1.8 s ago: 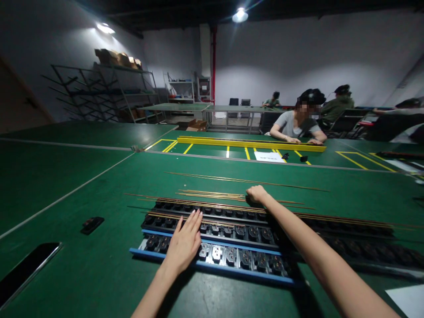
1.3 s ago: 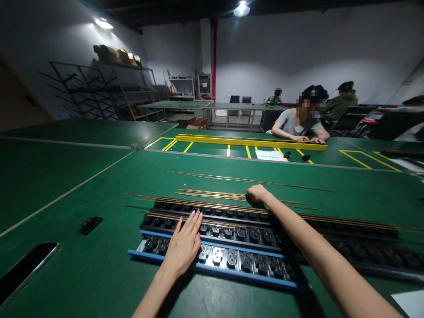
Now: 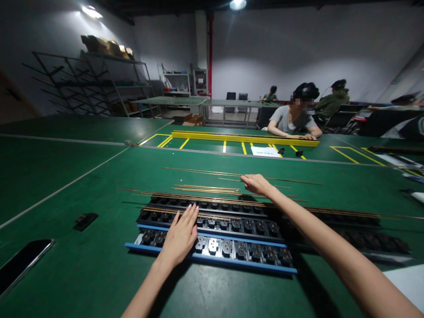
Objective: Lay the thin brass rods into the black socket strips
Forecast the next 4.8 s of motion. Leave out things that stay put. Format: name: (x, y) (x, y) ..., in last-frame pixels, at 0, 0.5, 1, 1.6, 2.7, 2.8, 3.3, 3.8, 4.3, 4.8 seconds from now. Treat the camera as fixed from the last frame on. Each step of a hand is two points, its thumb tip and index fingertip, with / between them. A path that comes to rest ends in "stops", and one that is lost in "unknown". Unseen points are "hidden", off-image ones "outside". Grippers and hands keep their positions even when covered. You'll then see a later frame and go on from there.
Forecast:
thin brass rod: (254, 183) (252, 190) (247, 210) (237, 221) (219, 235) (218, 235) (200, 234) (188, 230) (184, 222) (182, 221)
left hand: (194, 226)/(200, 208) (198, 226)/(200, 208) (201, 228)/(200, 208) (196, 226)/(191, 204) (182, 234)/(194, 222) (182, 234)/(194, 222) (175, 233)/(187, 222) (159, 234)/(171, 221) (143, 228)/(135, 212) (137, 230)/(127, 213)
right hand: (247, 183)/(244, 183) (240, 187)/(238, 188) (235, 206)/(231, 206) (226, 217)/(221, 216) (230, 240)/(216, 232) (235, 240)/(220, 232) (249, 243)/(230, 228) (238, 240)/(226, 229) (230, 236)/(216, 226) (226, 231)/(211, 224)

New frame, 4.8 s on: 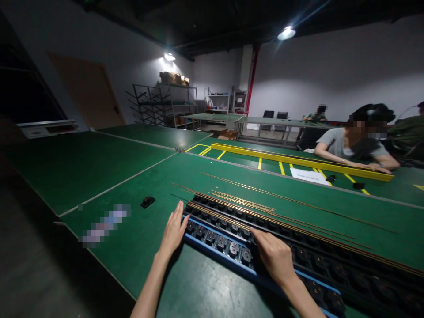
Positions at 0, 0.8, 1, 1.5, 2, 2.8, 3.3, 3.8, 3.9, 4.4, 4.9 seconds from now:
left hand: (188, 217)/(184, 201) (196, 218)/(197, 203) unknown

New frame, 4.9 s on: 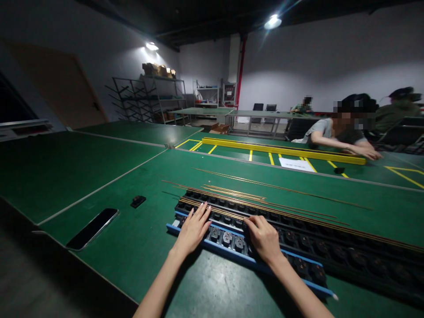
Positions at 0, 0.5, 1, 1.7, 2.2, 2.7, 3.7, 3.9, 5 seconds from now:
right hand: (253, 225)/(245, 220) (254, 224)/(245, 220) (253, 224)/(245, 220) (252, 223)/(246, 222) (252, 223)/(245, 222) (251, 224)/(245, 222) (227, 228)/(232, 211) stops

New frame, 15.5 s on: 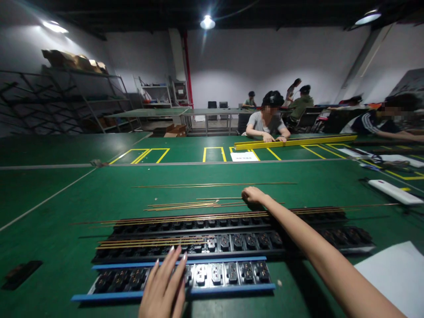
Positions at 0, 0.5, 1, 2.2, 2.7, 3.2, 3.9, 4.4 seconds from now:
thin brass rod: (238, 198) (255, 196) (261, 218) (268, 236) (264, 235) (260, 235) (257, 236) (254, 234)
right hand: (250, 200)/(245, 201) (266, 197)/(258, 197) (285, 219)/(272, 212) (311, 240)/(299, 232) (310, 241)/(299, 232) (310, 239)/(298, 231) (307, 239)/(296, 233) (309, 241)/(300, 227)

